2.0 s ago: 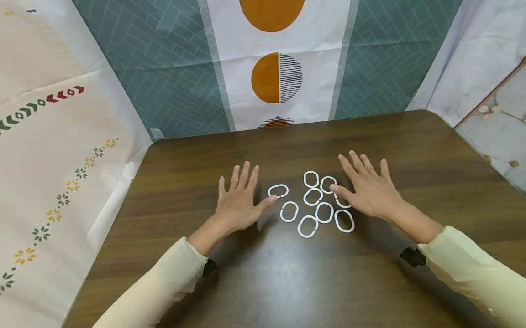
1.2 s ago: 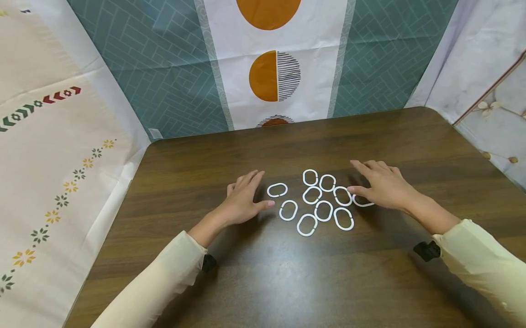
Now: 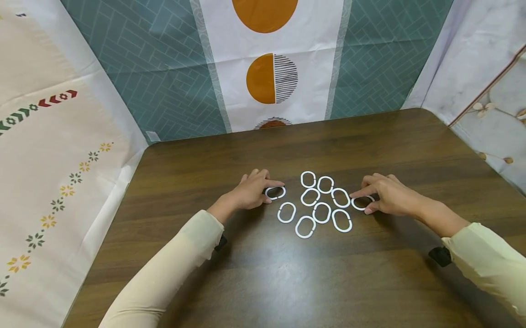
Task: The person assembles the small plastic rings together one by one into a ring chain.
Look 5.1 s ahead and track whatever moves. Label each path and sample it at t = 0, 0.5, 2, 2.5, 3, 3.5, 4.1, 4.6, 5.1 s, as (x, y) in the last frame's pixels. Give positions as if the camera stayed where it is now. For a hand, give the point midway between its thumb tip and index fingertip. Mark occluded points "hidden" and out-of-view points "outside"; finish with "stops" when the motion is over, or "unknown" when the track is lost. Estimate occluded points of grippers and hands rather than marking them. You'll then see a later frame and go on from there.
white plastic ring: (275, 192) (275, 193) (269, 193) (287, 196) (299, 197) (300, 195) (303, 193) (308, 191) (308, 193)
white plastic ring: (362, 202) (362, 202) (360, 195) (343, 184) (322, 190) (313, 190) (313, 191) (312, 188) (308, 186)
left hand: (276, 194) (275, 194) (272, 194) (290, 197) (302, 196) (304, 193) (307, 192) (305, 191) (302, 188)
right hand: (355, 205) (356, 204) (350, 196) (336, 184) (321, 190) (313, 188) (314, 189) (312, 186) (304, 187)

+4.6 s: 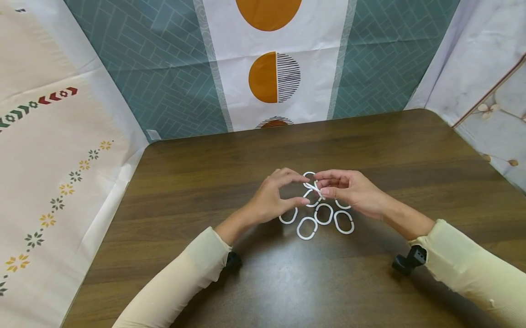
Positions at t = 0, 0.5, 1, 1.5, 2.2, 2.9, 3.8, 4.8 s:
white plastic ring: (311, 192) (311, 194) (300, 192) (303, 190) (300, 188) (299, 189) (303, 192) (303, 199)
white plastic ring: (315, 189) (311, 187) (302, 179) (297, 175) (295, 174) (294, 174) (299, 179) (297, 185)
white plastic ring: (343, 201) (343, 201) (343, 201) (343, 201) (343, 201) (344, 193) (325, 170) (309, 180)
left hand: (307, 192) (305, 189) (292, 181) (287, 177) (285, 176) (283, 176) (288, 180) (288, 183)
right hand: (315, 186) (307, 188) (326, 179) (341, 191) (337, 204) (337, 193) (318, 169) (301, 181)

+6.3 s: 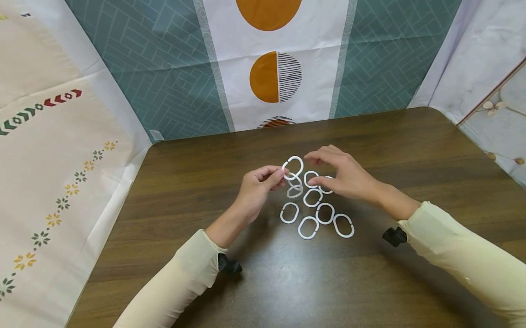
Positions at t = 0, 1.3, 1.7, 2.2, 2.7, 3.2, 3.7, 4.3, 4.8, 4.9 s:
white plastic ring: (294, 191) (290, 193) (290, 191) (289, 191) (294, 196) (300, 209) (289, 211) (290, 210) (285, 208) (287, 207)
white plastic ring: (294, 181) (291, 183) (291, 182) (288, 183) (294, 188) (301, 201) (294, 203) (295, 200) (286, 200) (287, 200)
white plastic ring: (293, 168) (288, 169) (289, 169) (289, 169) (294, 174) (298, 191) (296, 192) (293, 191) (284, 189) (285, 189)
white plastic ring: (344, 226) (345, 224) (345, 224) (344, 225) (329, 186) (296, 176) (296, 176) (288, 177) (279, 169) (279, 169)
left hand: (284, 172) (279, 172) (280, 173) (279, 173) (283, 178) (291, 186) (287, 183) (284, 177) (273, 170) (273, 170)
right hand: (305, 173) (337, 229) (336, 227) (335, 226) (326, 188) (292, 177) (290, 177) (285, 179) (315, 171) (320, 172)

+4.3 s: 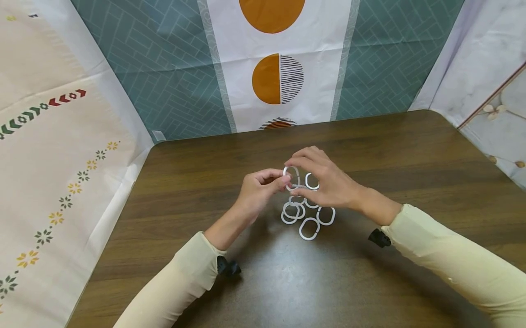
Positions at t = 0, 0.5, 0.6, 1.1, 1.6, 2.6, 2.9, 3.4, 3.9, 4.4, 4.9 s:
white plastic ring: (297, 200) (289, 200) (289, 200) (287, 200) (286, 199) (289, 200) stops
white plastic ring: (295, 191) (286, 189) (287, 189) (285, 188) (282, 188) (287, 189) (290, 191) (293, 191) (291, 191) stops
white plastic ring: (291, 178) (281, 169) (281, 169) (281, 169) (279, 169) (283, 170) (286, 172) (290, 174) (287, 174) (286, 172) (292, 170)
white plastic ring: (329, 186) (329, 186) (329, 186) (329, 186) (329, 187) (331, 188) (325, 169) (305, 164) (299, 163) stops
left hand: (287, 177) (275, 171) (275, 171) (275, 170) (273, 171) (277, 172) (280, 173) (284, 174) (281, 173) (280, 172) (276, 170)
right hand: (287, 179) (317, 172) (322, 173) (326, 185) (321, 187) (325, 188) (319, 170) (303, 162) (298, 160) stops

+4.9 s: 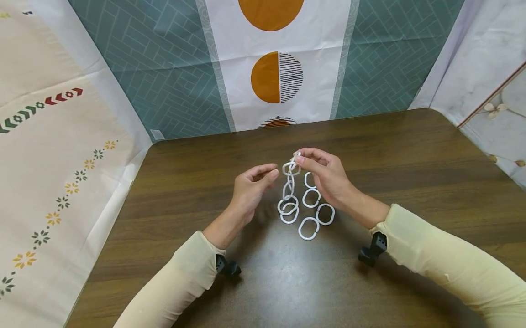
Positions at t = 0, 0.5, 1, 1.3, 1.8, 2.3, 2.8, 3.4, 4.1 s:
white plastic ring: (288, 189) (291, 189) (286, 189) (284, 192) (281, 192) (281, 194) (280, 194) (280, 194) (280, 198)
white plastic ring: (291, 169) (290, 172) (286, 176) (277, 179) (274, 178) (272, 180) (273, 181) (274, 182) (279, 188)
white plastic ring: (294, 161) (292, 162) (286, 165) (277, 164) (274, 162) (272, 163) (274, 164) (275, 166) (283, 172)
white plastic ring: (311, 179) (311, 179) (311, 179) (311, 179) (311, 179) (312, 180) (313, 182) (314, 181) (296, 151)
left hand: (275, 170) (280, 174) (277, 170) (268, 168) (263, 166) (261, 167) (263, 168) (264, 170) (272, 174)
right hand: (295, 158) (293, 160) (288, 163) (306, 160) (317, 167) (310, 180) (309, 183) (308, 179) (291, 153)

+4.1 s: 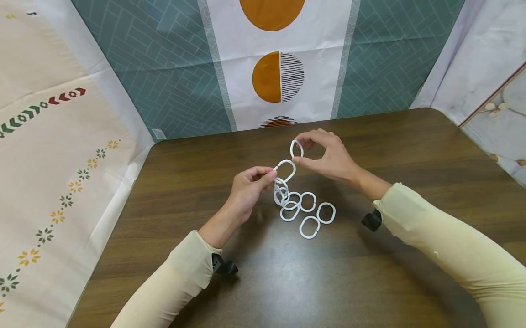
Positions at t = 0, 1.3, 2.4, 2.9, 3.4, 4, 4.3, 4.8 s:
white plastic ring: (284, 171) (287, 179) (282, 180) (281, 182) (281, 182) (280, 183) (281, 183) (286, 186)
white plastic ring: (297, 150) (284, 166) (276, 163) (276, 163) (278, 165) (278, 165) (279, 166) (285, 171)
white plastic ring: (325, 213) (325, 213) (325, 213) (325, 213) (326, 213) (324, 202) (319, 180) (308, 177)
right hand: (292, 152) (279, 168) (297, 171) (316, 200) (320, 215) (318, 202) (313, 183) (302, 178)

